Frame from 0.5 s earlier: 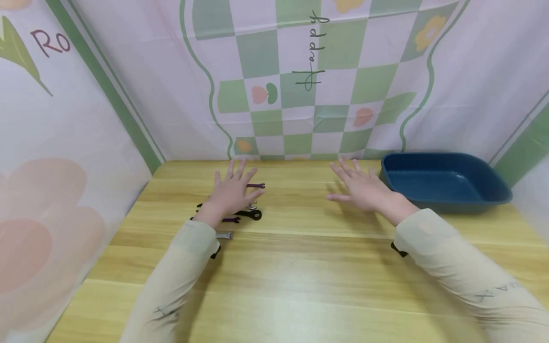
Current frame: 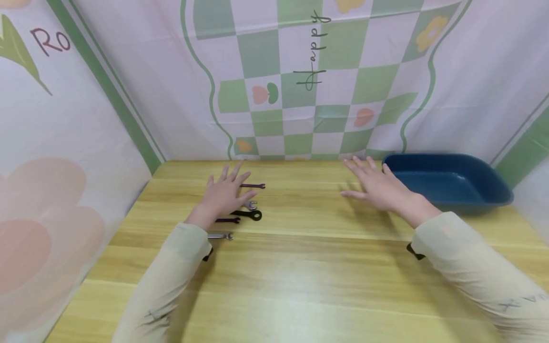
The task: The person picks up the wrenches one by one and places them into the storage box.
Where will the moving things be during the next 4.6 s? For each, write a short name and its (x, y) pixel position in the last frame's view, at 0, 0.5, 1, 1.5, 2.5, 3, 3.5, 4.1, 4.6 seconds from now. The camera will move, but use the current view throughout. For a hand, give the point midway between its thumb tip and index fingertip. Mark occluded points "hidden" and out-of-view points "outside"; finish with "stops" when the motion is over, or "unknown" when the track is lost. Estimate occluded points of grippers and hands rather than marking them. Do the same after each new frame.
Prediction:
dark blue plastic storage box: (446, 183) (446, 183) (446, 183) (446, 183) (446, 183) (446, 183) (442, 185) (435, 185) (428, 186)
left hand: (265, 182) (257, 185) (250, 187) (242, 191) (238, 205) (239, 211) stops
right hand: (352, 176) (370, 174) (388, 178) (399, 184) (407, 197) (407, 197) (403, 199) (397, 200) (390, 201)

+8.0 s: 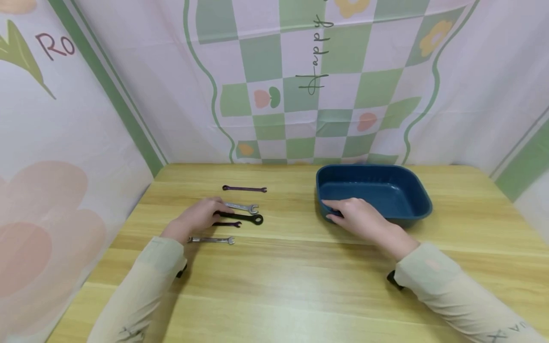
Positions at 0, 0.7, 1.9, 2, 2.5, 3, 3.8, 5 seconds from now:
dark blue plastic storage box: (373, 195) (363, 196) (352, 197) (351, 197) (349, 198) (345, 198) (340, 199) (340, 199)
right hand: (335, 210) (326, 211) (314, 213) (313, 213) (311, 213) (306, 212) stops

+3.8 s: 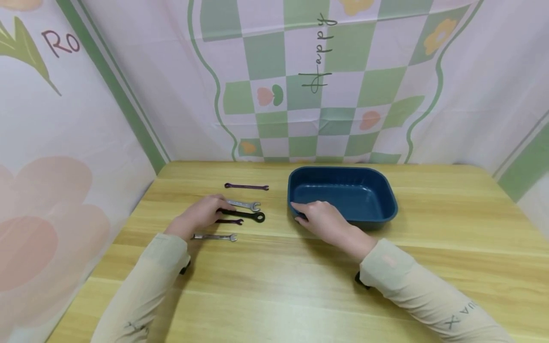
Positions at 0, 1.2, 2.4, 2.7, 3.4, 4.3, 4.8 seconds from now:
large black wrench: (232, 213) (233, 214) (231, 211) (230, 208) (236, 202) (253, 188) (270, 184)
left hand: (240, 211) (240, 215) (236, 213) (236, 210) (243, 204) (259, 190) (276, 188)
right hand: (305, 212) (304, 211) (361, 196) (373, 194) (389, 197) (395, 201) unknown

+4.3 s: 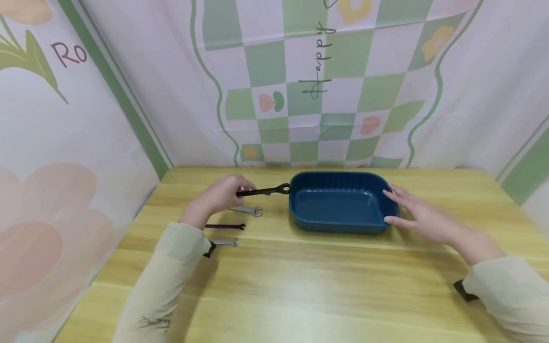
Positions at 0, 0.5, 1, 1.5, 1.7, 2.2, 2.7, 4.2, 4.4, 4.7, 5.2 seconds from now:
large black wrench: (254, 192) (271, 189) (285, 191) (300, 192) (307, 193) (316, 193) (326, 193) (346, 205) (345, 208) stops
left hand: (260, 195) (277, 192) (290, 193) (304, 193) (309, 194) (318, 195) (327, 194) (350, 207) (349, 210) stops

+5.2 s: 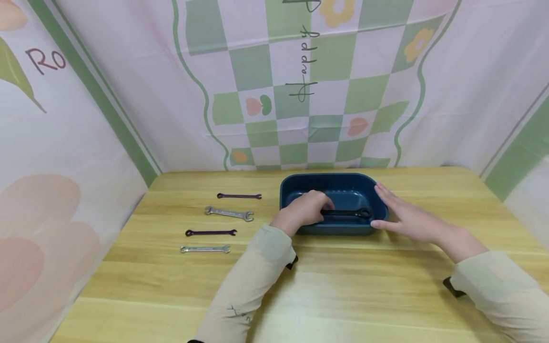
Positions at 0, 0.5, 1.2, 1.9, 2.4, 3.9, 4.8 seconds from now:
left hand: (339, 214) (340, 216) (339, 218) (339, 218) (337, 215) (342, 211) (325, 199)

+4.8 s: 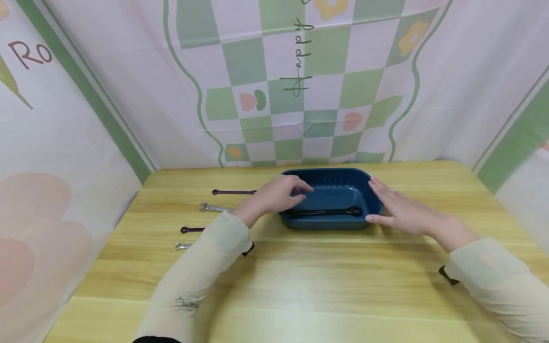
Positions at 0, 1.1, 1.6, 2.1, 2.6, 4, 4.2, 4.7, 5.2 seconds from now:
left hand: (320, 194) (275, 197) (257, 202) (245, 206) (238, 207) (233, 210) stops

